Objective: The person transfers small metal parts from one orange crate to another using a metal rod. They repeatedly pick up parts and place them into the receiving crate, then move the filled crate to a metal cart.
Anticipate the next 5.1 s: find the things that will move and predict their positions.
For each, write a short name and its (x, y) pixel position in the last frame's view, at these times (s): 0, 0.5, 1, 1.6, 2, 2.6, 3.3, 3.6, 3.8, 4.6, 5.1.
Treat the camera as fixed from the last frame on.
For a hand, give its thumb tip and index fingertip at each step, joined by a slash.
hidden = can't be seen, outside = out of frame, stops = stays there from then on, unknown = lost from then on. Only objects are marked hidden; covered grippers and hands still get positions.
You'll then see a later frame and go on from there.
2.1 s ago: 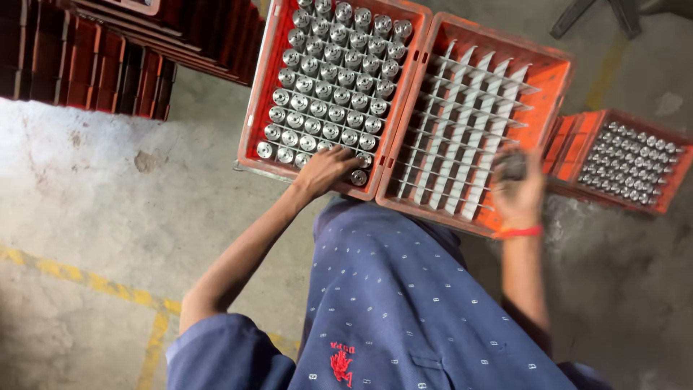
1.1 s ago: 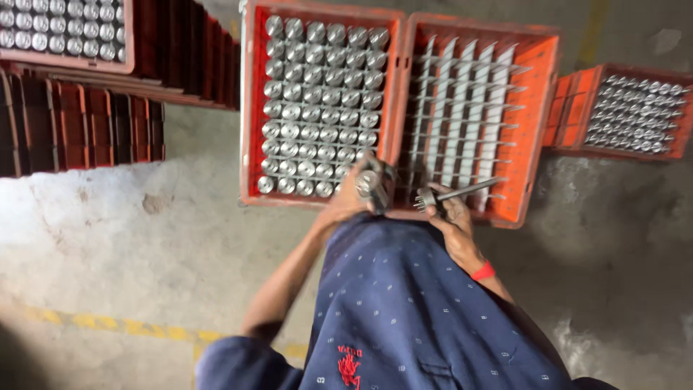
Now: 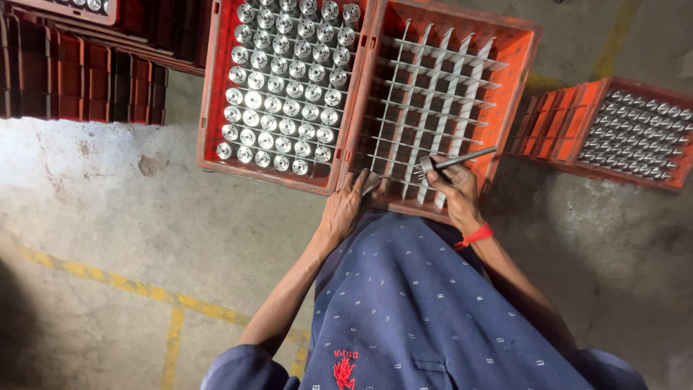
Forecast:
metal rod gauge with pronged head: (453, 161) (436, 172) (428, 177) (439, 170) (435, 187) (441, 177) (435, 184) (430, 176) (438, 173) (461, 172) (447, 179)
small silver cylindrical part: (323, 155) (323, 155) (324, 153) (384, 188) (397, 204) (378, 184) stops
small silver cylindrical part: (325, 135) (325, 135) (325, 135) (325, 135) (325, 135) (325, 135) (319, 139) (345, 151) (389, 188) (397, 186) (396, 187)
left hand: (371, 198)/(366, 176) (354, 193)/(365, 182) (335, 164)/(327, 147) (395, 197)/(389, 183) (404, 216)/(405, 197) (369, 200)/(379, 189) (331, 150)/(319, 133) (368, 155)/(360, 153) (396, 197)/(389, 184) (387, 197)/(401, 181) (400, 201)/(404, 185)
right hand: (427, 175)/(430, 158) (412, 181)/(417, 166) (403, 187)/(410, 170) (412, 188)/(416, 165) (411, 211)/(412, 182) (418, 188)/(424, 170) (413, 194)/(418, 176) (406, 190)/(411, 170) (410, 192)/(414, 168) (437, 184)/(441, 166) (426, 187)/(430, 170)

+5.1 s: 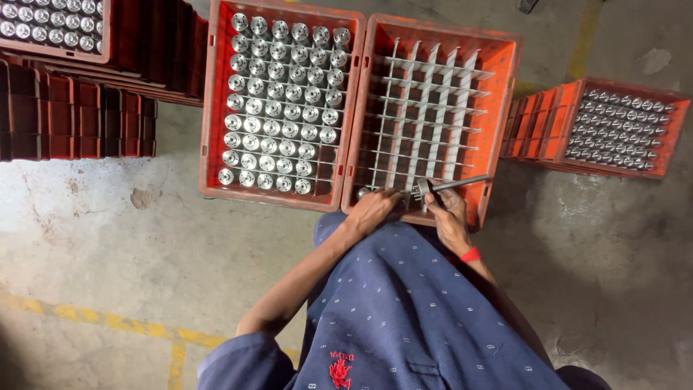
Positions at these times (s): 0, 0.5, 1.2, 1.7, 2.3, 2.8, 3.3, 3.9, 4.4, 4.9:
metal rod gauge with pronged head: (446, 185) (435, 185) (441, 178) (445, 187) (462, 182) (440, 186) (437, 187) (453, 186) (475, 184) (455, 192)
small silver cylindrical part: (328, 134) (331, 136) (396, 197) (415, 210) (418, 201) hidden hidden hidden hidden (419, 201)
small silver cylindrical part: (330, 117) (330, 117) (330, 117) (330, 117) (330, 117) (333, 118) (347, 155) (420, 208) (436, 205) hidden
left hand: (402, 211)/(404, 195) (340, 142)/(327, 126) (396, 204)/(392, 190) (424, 223)/(415, 205) (404, 220)/(410, 206) (343, 123)/(329, 106) (371, 152)/(364, 156) (424, 222)/(418, 203) (419, 218)/(429, 207) (342, 103)/(324, 81)
right hand: (426, 196)/(428, 178) (415, 195)/(418, 178) (416, 198)/(418, 177) (428, 212)/(424, 189) (441, 194)/(444, 177) (420, 200)/(422, 182) (417, 202)/(418, 183) (432, 212)/(430, 186) (454, 197)/(456, 180) (433, 204)/(436, 187)

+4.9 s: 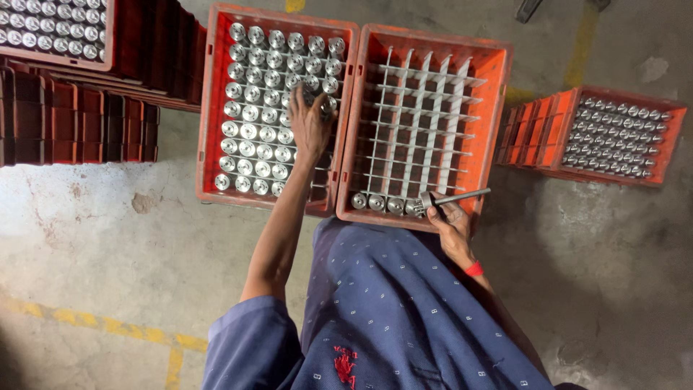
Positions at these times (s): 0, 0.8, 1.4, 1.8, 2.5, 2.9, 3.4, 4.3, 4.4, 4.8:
metal rod gauge with pronged head: (450, 198) (439, 182) (453, 195) (493, 185) (450, 196) (449, 205) (433, 187) (438, 188) (437, 192) (425, 189)
small silver cylindrical part: (328, 105) (390, 200) (418, 215) (449, 215) hidden hidden hidden hidden hidden (456, 213)
small silver cylindrical part: (330, 86) (330, 86) (330, 86) (330, 86) (330, 86) (321, 105) (391, 206) (360, 186) stops
left hand: (338, 110)/(321, 88) (394, 211)/(389, 191) (426, 229)/(421, 210) (427, 229)/(439, 215) (337, 95)/(321, 70) (338, 116)/(321, 100) (396, 216)/(392, 197) (352, 209)/(362, 183) (347, 205)/(356, 182) (315, 180)/(296, 168)
right hand: (428, 210)/(431, 193) (415, 201)/(416, 180) (434, 218)/(433, 194) (466, 198)/(470, 180) (427, 208)/(431, 190) (425, 214)/(429, 198) (408, 207)/(411, 184) (416, 202)/(420, 185) (413, 205)/(417, 187) (403, 204)/(406, 188)

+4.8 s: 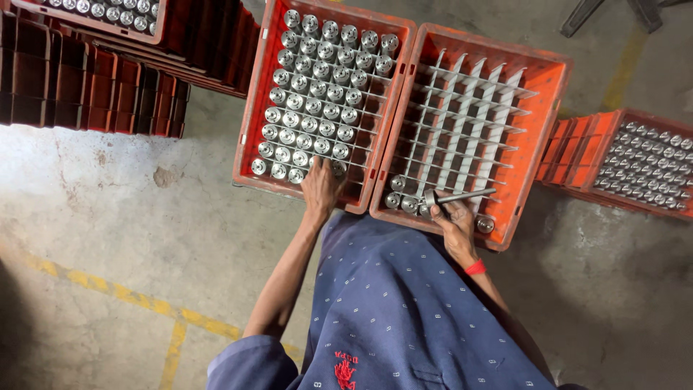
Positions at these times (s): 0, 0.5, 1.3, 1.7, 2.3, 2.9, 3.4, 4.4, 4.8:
metal rod gauge with pronged head: (456, 196) (461, 193) (492, 191) (473, 202) (465, 203) (474, 205) (474, 197) (476, 206) (469, 195)
small silver cylindrical part: (338, 169) (386, 173) (416, 187) stops
small silver cylindrical part: (331, 185) (331, 185) (331, 185) (327, 180) (321, 172) (430, 214) (433, 213) (432, 191) (432, 191)
small silver cylindrical part: (340, 151) (340, 151) (340, 151) (340, 151) (340, 151) (340, 151) (340, 151) (334, 158) (410, 200)
left hand: (345, 175)/(329, 161) (400, 178)/(391, 175) (392, 208)/(406, 182) (340, 189)/(344, 172) (329, 186)/(323, 164) (439, 229)/(430, 214) (440, 229)/(428, 207) (344, 169)/(329, 155) (417, 209)/(409, 189)
right hand: (431, 208)/(435, 193) (435, 209)/(438, 189) (465, 200)/(467, 185) (450, 210)/(453, 195) (441, 213)/(443, 197) (449, 223)/(452, 197) (455, 212)/(456, 195) (451, 215)/(453, 200) (444, 207)/(446, 189)

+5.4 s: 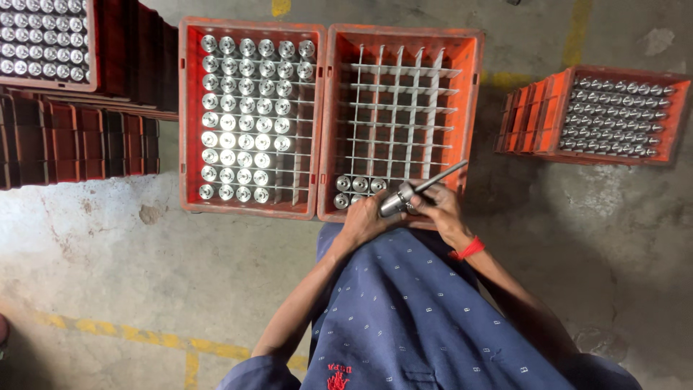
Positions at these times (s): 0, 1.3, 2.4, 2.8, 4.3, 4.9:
metal rod gauge with pronged head: (430, 182) (420, 187) (467, 180) (447, 190) (494, 172) (458, 189)
small silver cylindrical part: (391, 205) hidden (396, 187) stops
small silver cylindrical part: (281, 144) (323, 165) (418, 190) hidden hidden (421, 188)
small silver cylindrical part: (281, 126) (281, 126) (281, 126) (284, 125) (440, 191) (440, 190)
left hand: (402, 218)/(389, 193) (348, 169)/(341, 169) (385, 208)/(397, 185) (295, 129)/(281, 114) (428, 210)/(444, 186) (303, 113)/(281, 97)
right hand: (412, 199)/(412, 182) (398, 203)/(401, 185) (445, 191)/(449, 178) (424, 201)/(428, 187) (464, 182)/(469, 168) (434, 199)/(439, 184)

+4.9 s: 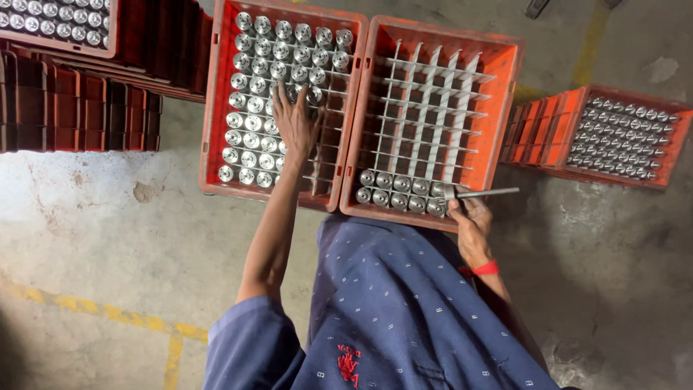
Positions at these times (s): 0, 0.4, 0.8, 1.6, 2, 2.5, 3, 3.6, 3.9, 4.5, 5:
metal rod gauge with pronged head: (475, 194) (458, 199) (434, 180) (460, 179) (448, 196) (439, 198) (433, 189) (472, 176) (464, 193) (448, 206) (433, 187)
small silver cylindrical part: (314, 96) (297, 102) (388, 197) (367, 160) stops
small silver cylindrical part: (317, 77) (317, 77) (317, 77) (317, 77) (318, 77) (325, 118) (393, 209) (386, 163) stops
small silver cylindrical part: (321, 57) (321, 57) (321, 57) (321, 57) (321, 57) (321, 57) hidden hidden hidden (308, 87) (392, 198)
left hand: (327, 103)/(307, 84) (312, 113)/(303, 97) (392, 206)/(388, 189) (360, 180)/(372, 155) (325, 88)/(308, 63) (348, 128)/(347, 121) (400, 225)/(399, 210) (369, 181)/(386, 163) (339, 120)/(343, 112) (330, 100)/(322, 88) (397, 209)/(396, 188)
right hand: (450, 202)/(455, 188) (433, 209)/(437, 193) (408, 199)/(411, 177) (435, 190)/(441, 173) (422, 203)/(429, 188) (414, 205)/(420, 190) (408, 214)/(409, 188) (445, 186)/(451, 170) (438, 200)/(444, 186) (422, 212)/(428, 197) (408, 205)/(413, 182)

